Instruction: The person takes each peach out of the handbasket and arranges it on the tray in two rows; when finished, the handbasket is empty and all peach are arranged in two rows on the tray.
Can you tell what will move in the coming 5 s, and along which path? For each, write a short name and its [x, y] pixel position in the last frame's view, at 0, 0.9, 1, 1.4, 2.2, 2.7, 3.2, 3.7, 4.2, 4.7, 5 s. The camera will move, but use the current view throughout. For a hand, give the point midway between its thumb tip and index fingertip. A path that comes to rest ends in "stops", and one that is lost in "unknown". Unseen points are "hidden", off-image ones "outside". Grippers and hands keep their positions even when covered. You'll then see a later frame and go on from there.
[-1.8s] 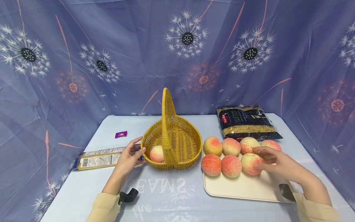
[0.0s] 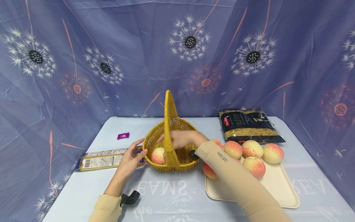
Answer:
pale yellow and pink peach: [159, 156] [159, 156] [159, 156] [160, 155] [170, 146] [179, 143] [194, 135] [214, 138] [237, 144] [261, 155] [271, 162]
right hand: [160, 150] [156, 157] [156, 158] [157, 156] [169, 149] [174, 143] [192, 134] [214, 138] [237, 144] [263, 154] [274, 160]

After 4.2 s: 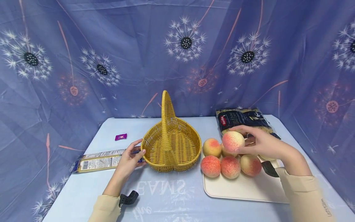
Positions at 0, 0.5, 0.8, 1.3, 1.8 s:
pale yellow and pink peach: [234, 142] [256, 153] [267, 159] [275, 165] [274, 168]
right hand: [233, 142] [259, 151] [270, 157] [278, 164] [277, 167]

